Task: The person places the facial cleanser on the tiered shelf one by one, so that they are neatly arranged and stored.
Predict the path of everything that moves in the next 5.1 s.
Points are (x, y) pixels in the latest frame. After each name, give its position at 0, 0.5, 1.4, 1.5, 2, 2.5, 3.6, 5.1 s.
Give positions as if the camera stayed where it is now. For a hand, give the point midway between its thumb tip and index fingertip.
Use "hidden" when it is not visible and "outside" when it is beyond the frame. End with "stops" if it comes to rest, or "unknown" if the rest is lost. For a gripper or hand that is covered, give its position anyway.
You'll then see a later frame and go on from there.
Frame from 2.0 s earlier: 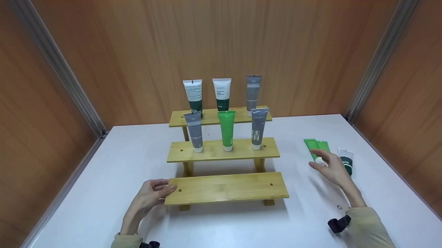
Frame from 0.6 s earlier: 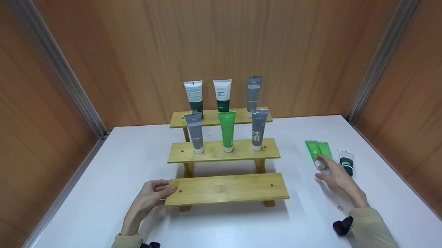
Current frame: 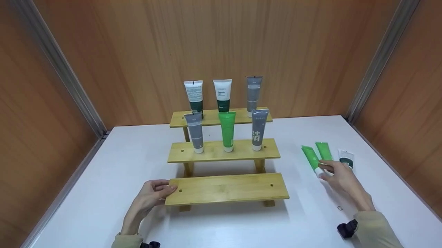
green cleanser tube with white cap: (313, 161) (308, 164) (305, 170) (305, 169) (305, 169) (306, 169) (302, 160) (285, 156)
right hand: (316, 169) (316, 167) (311, 170) (311, 172) (310, 176) (312, 175) (305, 171) (279, 165)

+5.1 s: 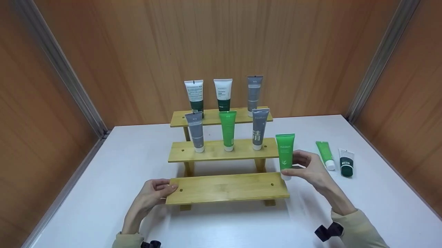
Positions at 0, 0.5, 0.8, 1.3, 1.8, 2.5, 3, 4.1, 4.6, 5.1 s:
green cleanser tube with white cap: (285, 156) (262, 160) (249, 161) (230, 163) (213, 166) (201, 169) (196, 171) stops
right hand: (279, 164) (256, 167) (242, 167) (223, 170) (207, 173) (196, 176) (192, 178) (192, 178) (192, 177) (216, 171)

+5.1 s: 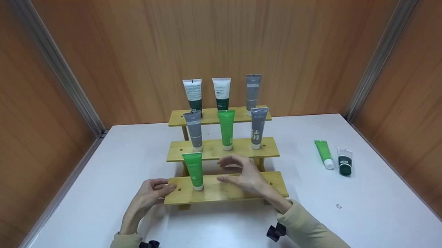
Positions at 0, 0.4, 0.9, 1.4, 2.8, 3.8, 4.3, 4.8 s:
green cleanser tube with white cap: (325, 154) (325, 154) (325, 154) (325, 154) (319, 160) (316, 165) stops
right hand: (215, 170) (259, 157) (306, 148) (317, 155) (317, 162) (316, 163) stops

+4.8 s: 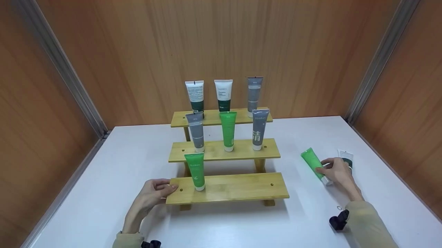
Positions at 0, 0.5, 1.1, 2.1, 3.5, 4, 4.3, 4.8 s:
green cleanser tube with white cap: (316, 165) (315, 162) (313, 157) (301, 152) (275, 158) (264, 161) (257, 163) (247, 167)
right hand: (317, 167) (316, 164) (312, 159) (298, 153) (269, 160) (258, 163) (252, 165) (241, 169)

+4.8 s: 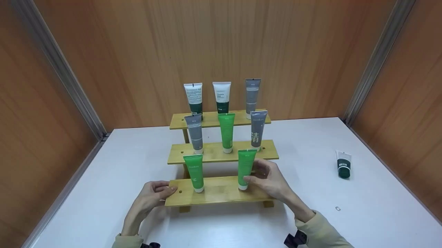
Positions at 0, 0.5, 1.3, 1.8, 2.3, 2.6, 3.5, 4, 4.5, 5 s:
green cleanser tube with white cap: (245, 169) (235, 171) (230, 171) stops
right hand: (240, 171) (230, 173) (225, 173) (225, 173) (233, 171) (256, 161) (324, 153) (337, 161) (337, 165) (334, 166)

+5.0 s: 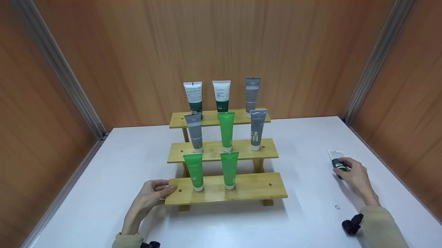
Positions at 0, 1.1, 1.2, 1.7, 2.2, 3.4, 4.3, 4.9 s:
white and dark green cleanser tube: (339, 163) (330, 172) (330, 172) (330, 172) (327, 168) (309, 160) (295, 161) (286, 163)
right hand: (334, 165) (330, 168) (330, 169) (329, 170) (326, 167) (305, 159) (291, 159) (280, 161)

